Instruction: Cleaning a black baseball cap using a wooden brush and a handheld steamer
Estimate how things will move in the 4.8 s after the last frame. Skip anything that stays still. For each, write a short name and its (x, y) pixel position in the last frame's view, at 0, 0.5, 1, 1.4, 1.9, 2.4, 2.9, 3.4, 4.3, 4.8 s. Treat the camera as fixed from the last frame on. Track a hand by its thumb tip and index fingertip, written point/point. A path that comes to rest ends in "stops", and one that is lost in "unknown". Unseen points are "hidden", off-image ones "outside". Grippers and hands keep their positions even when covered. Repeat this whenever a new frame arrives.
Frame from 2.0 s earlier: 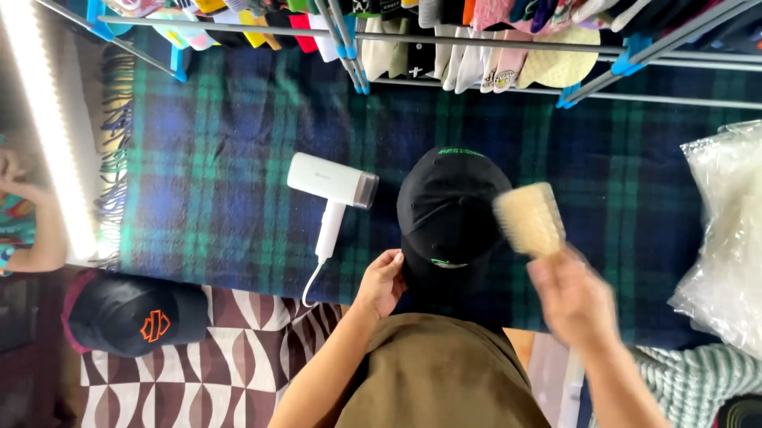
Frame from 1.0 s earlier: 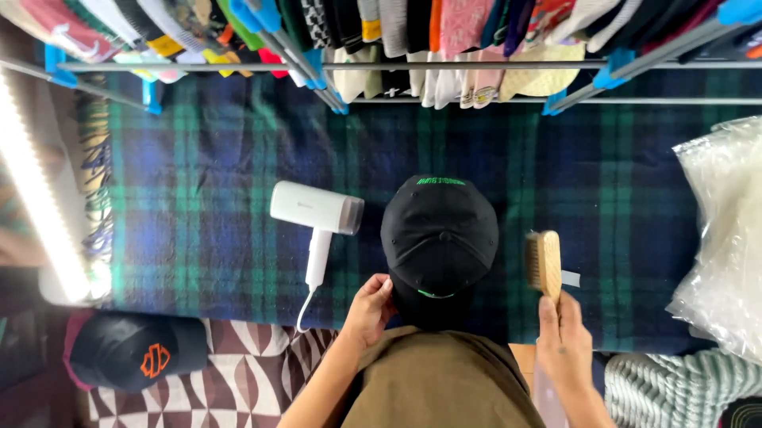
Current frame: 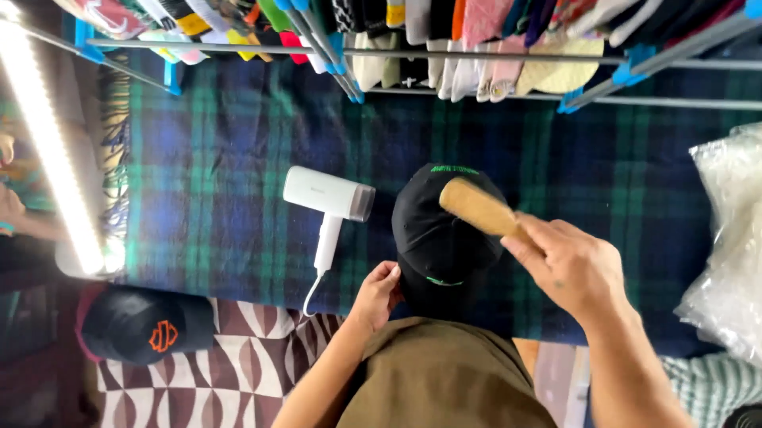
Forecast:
wooden brush: (481, 209) (551, 156) (466, 154) (529, 191) (405, 317) (404, 315) (480, 323) (541, 313) (544, 273) (518, 280)
left hand: (397, 268)/(402, 272) (399, 266)/(400, 274) (400, 267)/(405, 270) (399, 266)/(403, 270) (397, 267)/(402, 271) (358, 263)/(409, 275) (402, 273)/(402, 279) (399, 271)/(400, 278) stops
right hand: (512, 239)/(517, 222) (567, 197)/(589, 203) (499, 168)/(501, 169) (544, 228)/(547, 224) (438, 337)/(445, 326) (424, 345)/(439, 334) (503, 349)/(523, 359) (549, 351)/(573, 356) (545, 301)/(568, 317) (526, 306)/(547, 318)

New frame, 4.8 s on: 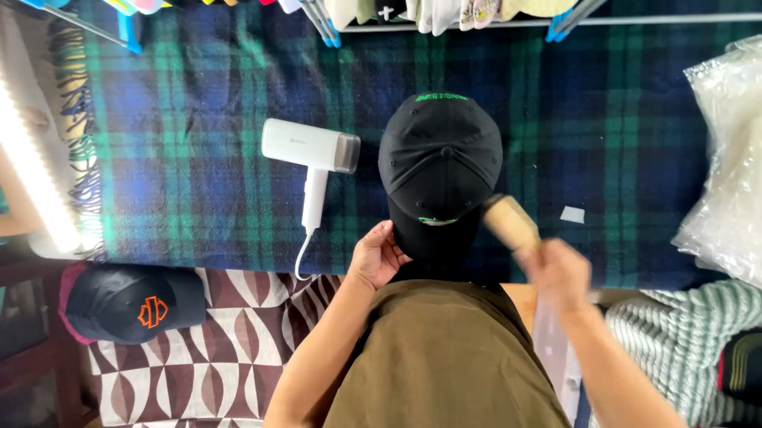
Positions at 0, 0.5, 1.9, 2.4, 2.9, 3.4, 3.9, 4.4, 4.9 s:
wooden brush: (513, 226) (508, 217) (416, 268) (548, 215) (575, 155) (452, 207) (538, 95) (457, 135) (481, 82)
left hand: (388, 224)/(391, 230) (388, 225)/(391, 230) (390, 229)/(399, 226) (394, 223)/(396, 229) (391, 223)/(396, 226) (393, 224)/(398, 225) (368, 181)/(359, 161) (387, 161)/(380, 136) (381, 155)/(379, 131)
right hand: (523, 251)/(544, 261) (516, 243)/(527, 258) (442, 294)/(462, 281) (558, 241)/(567, 248) (571, 194)/(586, 208) (478, 231)/(500, 236) (515, 132)/(506, 140) (492, 157)/(496, 148) (507, 97)/(515, 107)

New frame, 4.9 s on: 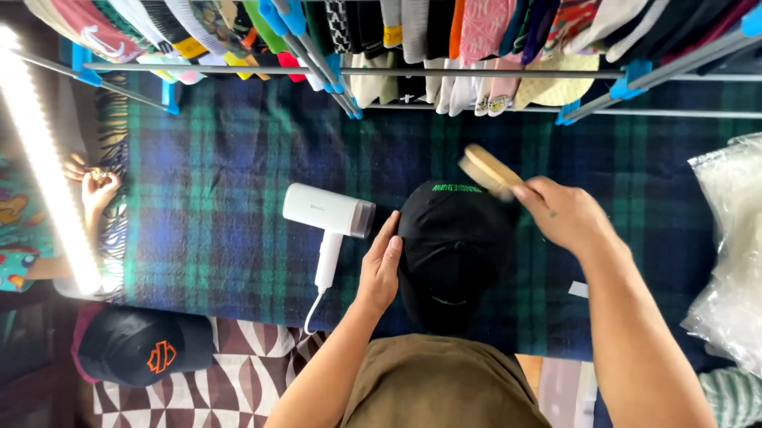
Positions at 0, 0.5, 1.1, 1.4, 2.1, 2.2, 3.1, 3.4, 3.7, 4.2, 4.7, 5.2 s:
wooden brush: (493, 172) (515, 184) (513, 181) (455, 216) (539, 196) (494, 231) (495, 275) (521, 278) (536, 287) (442, 338) (399, 353) (561, 313)
left hand: (397, 238)/(396, 213) (390, 228)/(400, 208) (384, 247)/(390, 233) (396, 278)/(399, 261) (394, 276)/(400, 266) (397, 279)/(405, 279) (403, 285)/(409, 291) (405, 285)/(409, 292) (403, 284)/(409, 292) (399, 284)/(404, 288) (357, 278)/(404, 291) (400, 283)/(406, 286)
right hand: (518, 190)/(525, 195) (520, 210)/(503, 236) (526, 228)/(529, 222) (493, 239)/(497, 218) (556, 230)/(545, 236) (523, 267)/(517, 259) (508, 316)/(509, 308) (527, 313)/(511, 319) (535, 327)/(532, 325) (471, 368)/(476, 350) (428, 373)/(444, 370) (570, 349)/(581, 347)

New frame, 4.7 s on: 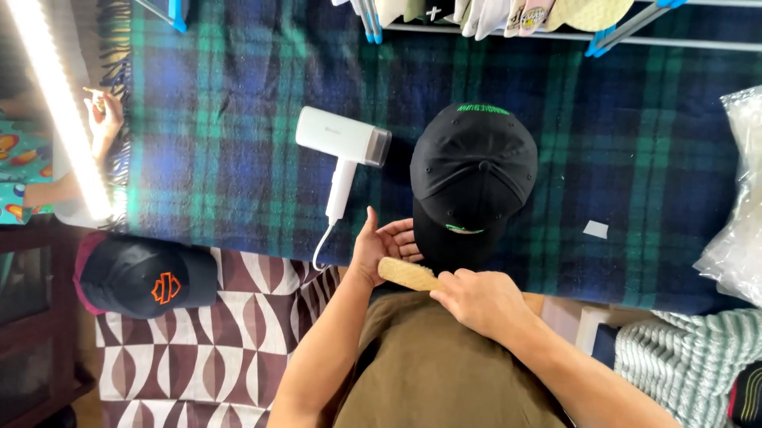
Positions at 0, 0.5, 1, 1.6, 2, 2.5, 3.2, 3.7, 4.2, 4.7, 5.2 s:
wooden brush: (410, 275) (572, 253) (561, 239) (543, 152) (554, 156) (509, 63) (409, 72) (391, 170) (494, 167) (616, 160) (596, 92)
left hand: (367, 208)/(414, 223) (410, 218)/(416, 221) (412, 219)/(413, 229) (410, 227)/(415, 231) (412, 228)/(417, 233) (476, 192)/(466, 148) (396, 123)/(395, 119) (383, 215)/(399, 200) (462, 241)/(457, 232) (392, 188)/(385, 175) (450, 130)/(451, 102)
right hand: (439, 293)/(455, 292) (576, 288)/(587, 288) (567, 274)/(575, 271) (538, 216)/(543, 219) (549, 210)/(532, 221) (459, 257)/(469, 203) (533, 201)/(532, 198) (541, 190)/(534, 184) (462, 279)/(460, 235) (587, 218)/(606, 201) (538, 148)/(537, 124)

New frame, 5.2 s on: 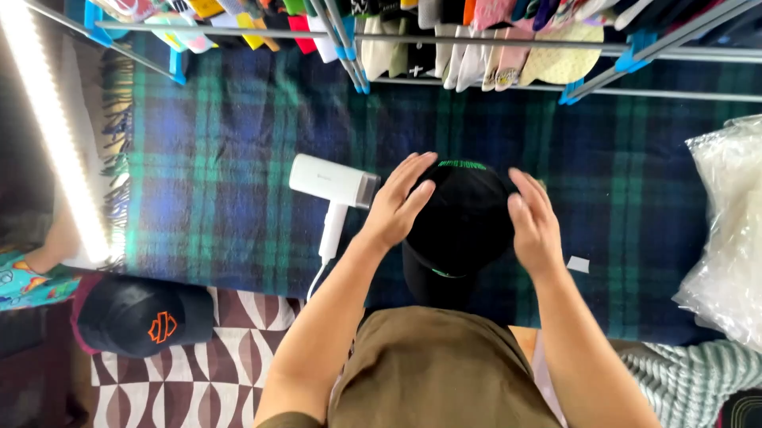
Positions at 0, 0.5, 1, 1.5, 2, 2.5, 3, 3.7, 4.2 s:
white handheld steamer: (335, 184) (335, 184) (335, 184) (332, 187) (301, 173) (413, 179) (491, 169) (502, 171) (488, 157)
left hand: (431, 185)/(432, 158) (428, 163)/(440, 159) (428, 162)/(441, 160) (342, 216)/(328, 208) (319, 202)/(299, 192) (390, 209)/(381, 164) (438, 196)/(449, 156) (439, 186)/(436, 156) (431, 183)/(421, 162)
right hand: (515, 197)/(514, 173) (493, 165)/(474, 161) (497, 170)/(479, 163) (521, 195)/(518, 182) (509, 222)/(517, 204) (476, 228)/(509, 191) (457, 234)/(511, 191) stops

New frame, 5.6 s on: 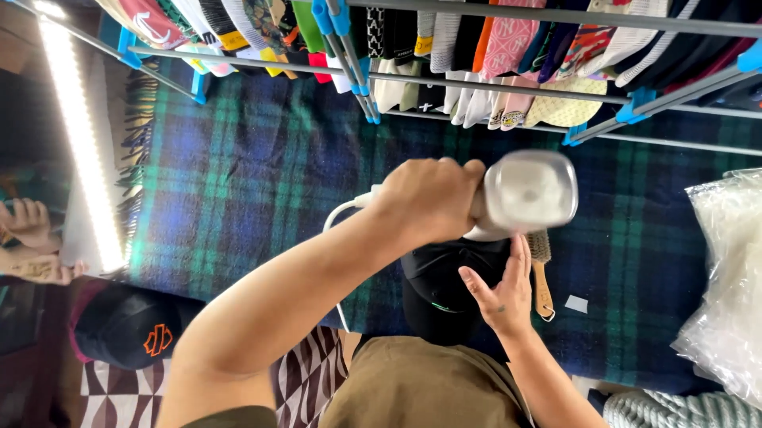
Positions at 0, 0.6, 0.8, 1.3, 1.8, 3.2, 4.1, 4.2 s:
white handheld steamer: (525, 195) (430, 184) (497, 183) (364, 214) (373, 199) (477, 202) (420, 190) (397, 195)
left hand: (469, 218)/(469, 177) (413, 221)/(394, 192) (451, 215)/(444, 184) (361, 240)/(356, 239) (363, 223)/(360, 218) (421, 226)/(426, 198) (392, 228)/(375, 200) (376, 230)/(361, 207)
right hand: (461, 271)/(516, 235) (463, 259)/(504, 211) (499, 235)/(496, 209) (501, 226)/(501, 202) (501, 229)/(501, 206) (493, 197)/(474, 200) (498, 180)/(467, 185) (499, 182)/(467, 183)

